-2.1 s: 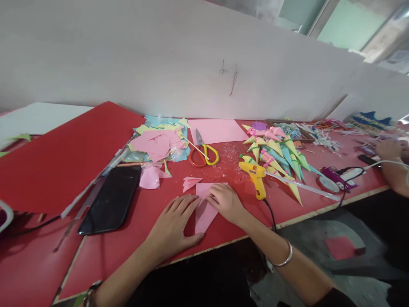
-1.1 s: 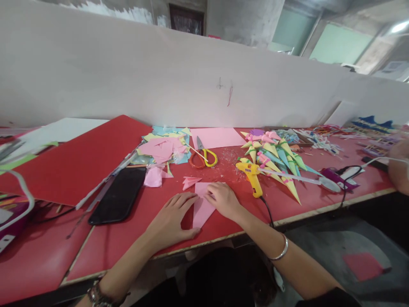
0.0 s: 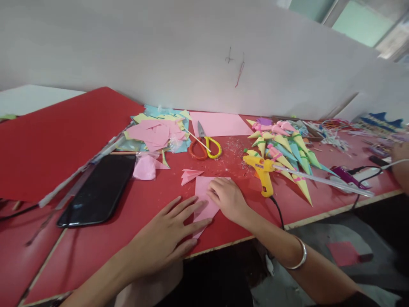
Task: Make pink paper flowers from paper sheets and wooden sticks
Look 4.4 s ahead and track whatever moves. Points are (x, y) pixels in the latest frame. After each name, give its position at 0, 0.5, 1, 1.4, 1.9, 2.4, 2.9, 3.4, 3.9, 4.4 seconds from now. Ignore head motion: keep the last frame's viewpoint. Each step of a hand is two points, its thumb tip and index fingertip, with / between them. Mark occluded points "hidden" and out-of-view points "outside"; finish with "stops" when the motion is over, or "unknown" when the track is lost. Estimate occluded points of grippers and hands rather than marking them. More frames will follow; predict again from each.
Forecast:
pink folding paper sheet: (205, 202) (205, 203) (204, 204) (204, 206) (207, 203) (207, 202) (207, 201) (207, 202) (207, 200) (204, 232)
left hand: (195, 240)/(214, 221) (194, 237)/(212, 221) (193, 236)/(207, 208) (194, 243)/(206, 207) (192, 242)/(204, 206) (190, 241)/(203, 206) (190, 240)/(203, 206) (192, 241)/(203, 206) (204, 251)/(213, 212) (192, 251)/(213, 241)
right hand: (208, 191)/(210, 195) (208, 191)/(210, 195) (207, 192)/(210, 196) (207, 191)/(210, 194) (207, 253)/(195, 241) (222, 231)/(215, 211) (225, 212)/(226, 194) (225, 209)/(226, 187) (221, 215)/(214, 193) (243, 217)/(221, 214)

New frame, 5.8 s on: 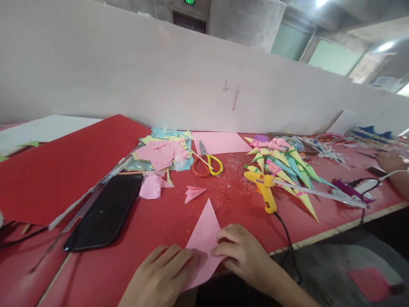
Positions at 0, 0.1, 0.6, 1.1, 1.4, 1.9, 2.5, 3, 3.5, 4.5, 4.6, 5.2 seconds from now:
pink folding paper sheet: (205, 243) (206, 242) (205, 233) (203, 233) (205, 246) (206, 233) (207, 233) (206, 232) (206, 235) (206, 237) (206, 236) (206, 232)
left hand: (187, 268)/(203, 262) (189, 269)/(202, 262) (193, 257)/(191, 256) (184, 257)/(185, 257) (177, 270)/(193, 258) (191, 257)/(181, 262) (175, 258)/(191, 236) (157, 281)/(194, 268) outside/(192, 274) (161, 294)/(184, 276) (161, 295)/(185, 276) (170, 280)/(185, 257)
right hand: (218, 256)/(211, 258) (220, 256)/(211, 257) (209, 254)/(217, 256) (211, 247)/(213, 248) (219, 258)/(210, 257) (211, 246)/(221, 247) (210, 244)/(224, 246) (209, 246)/(224, 245) (227, 234)/(217, 221) (237, 252)/(228, 242) (241, 248)/(233, 240) (216, 248)/(205, 246)

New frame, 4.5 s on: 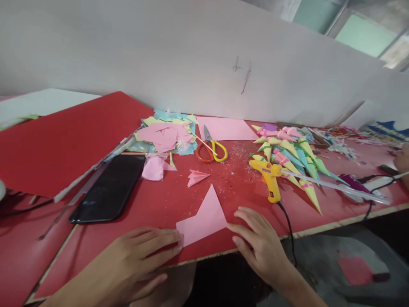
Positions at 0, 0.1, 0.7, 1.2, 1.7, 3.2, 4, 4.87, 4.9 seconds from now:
pink folding paper sheet: (206, 219) (206, 219) (207, 215) (214, 217) (213, 217) (203, 221) (194, 219) (198, 208) (199, 206)
pink paper offcut strip: hidden hidden hidden hidden hidden (222, 220) (230, 223) (253, 223) (249, 222)
left hand: (162, 266)/(184, 253) (161, 267)/(184, 253) (170, 256)/(185, 236) (197, 227)/(205, 211) (201, 223)/(201, 204) (201, 223)/(206, 205) (198, 240)/(216, 216) (221, 270)/(220, 213) (224, 266)/(220, 211)
right hand: (236, 235)/(228, 225) (240, 232)/(232, 224) (216, 230)/(205, 227) (225, 197)/(213, 202) (219, 194)/(214, 184) (222, 202)/(226, 212) (230, 215)/(234, 223) (249, 226)/(244, 227) (245, 224)/(241, 225)

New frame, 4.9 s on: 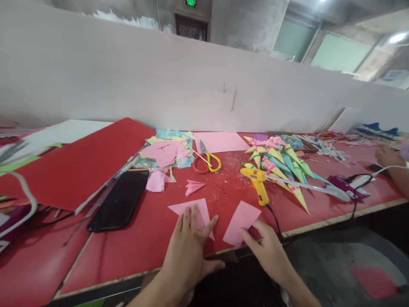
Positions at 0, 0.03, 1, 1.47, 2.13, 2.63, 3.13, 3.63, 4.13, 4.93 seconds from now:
pink folding paper sheet: (196, 215) (196, 213) (195, 212) (197, 224) (203, 238) (202, 226) stops
pink paper offcut strip: (242, 224) (238, 223) (167, 151) (163, 152) stops
left hand: (217, 271)/(215, 219) (219, 266)/(215, 217) (158, 156)/(161, 149) (178, 261)/(205, 217) (176, 254)/(201, 241) (190, 239)/(195, 238) (183, 232)/(182, 241) (179, 230)/(182, 238) (173, 237)/(192, 225) (191, 288)/(211, 232)
right hand: (240, 228)/(236, 230) (236, 226)/(233, 228) (211, 227)/(207, 202) (217, 224)/(208, 230) (217, 250)/(209, 249) (218, 231)/(217, 238) (217, 221)/(222, 231) (217, 217)/(221, 229) (214, 216)/(220, 228) (214, 219)/(220, 227)

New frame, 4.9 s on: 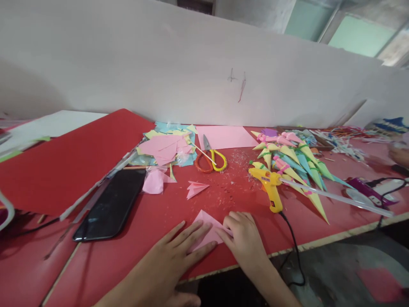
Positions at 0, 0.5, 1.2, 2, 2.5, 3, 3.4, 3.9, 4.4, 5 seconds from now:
pink folding paper sheet: (204, 231) (203, 233) (204, 232) (206, 235) (200, 224) (198, 202) (185, 192) (187, 180) (192, 167) (188, 169)
left hand: outside/(217, 243) outside/(185, 257) outside/(183, 260) outside/(178, 258) (191, 245)/(188, 209) (175, 200)/(185, 206) (174, 181)/(175, 186) (181, 176)/(180, 175) (176, 172)/(169, 173) (188, 177)/(186, 190)
right hand: (220, 225)/(226, 235) (219, 224)/(228, 235) (196, 268)/(185, 253) (249, 252)/(241, 238) (224, 241)/(224, 210) (230, 196)/(210, 186) (202, 188)/(188, 189) (200, 178)/(206, 185) (206, 173)/(211, 169) (198, 177)/(197, 176)

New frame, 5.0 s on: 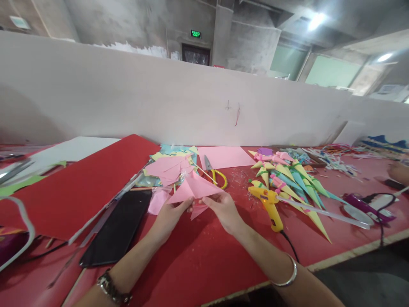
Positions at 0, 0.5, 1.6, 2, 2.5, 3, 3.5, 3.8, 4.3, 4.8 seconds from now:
pink folding paper sheet: (194, 188) (197, 192) (199, 193) (202, 194) (196, 204) (193, 202) (194, 201) (194, 204) (200, 202) (202, 201)
left hand: (195, 197)/(192, 210) (196, 201)/(194, 208) (196, 201)/(193, 211) (195, 205)/(196, 209) (199, 204)/(201, 210) (198, 202)/(190, 216) (198, 202)/(189, 214) (198, 204)/(193, 214) (199, 204)/(192, 216) (198, 204)/(187, 218)
right hand: (203, 196)/(203, 195) (201, 199)/(199, 204) (199, 203)/(201, 207) (198, 204)/(197, 201) (196, 214)/(189, 204) (207, 196)/(209, 187) (205, 196)/(205, 200) (204, 200)/(202, 200) (205, 199)/(207, 203) (203, 201)/(211, 209)

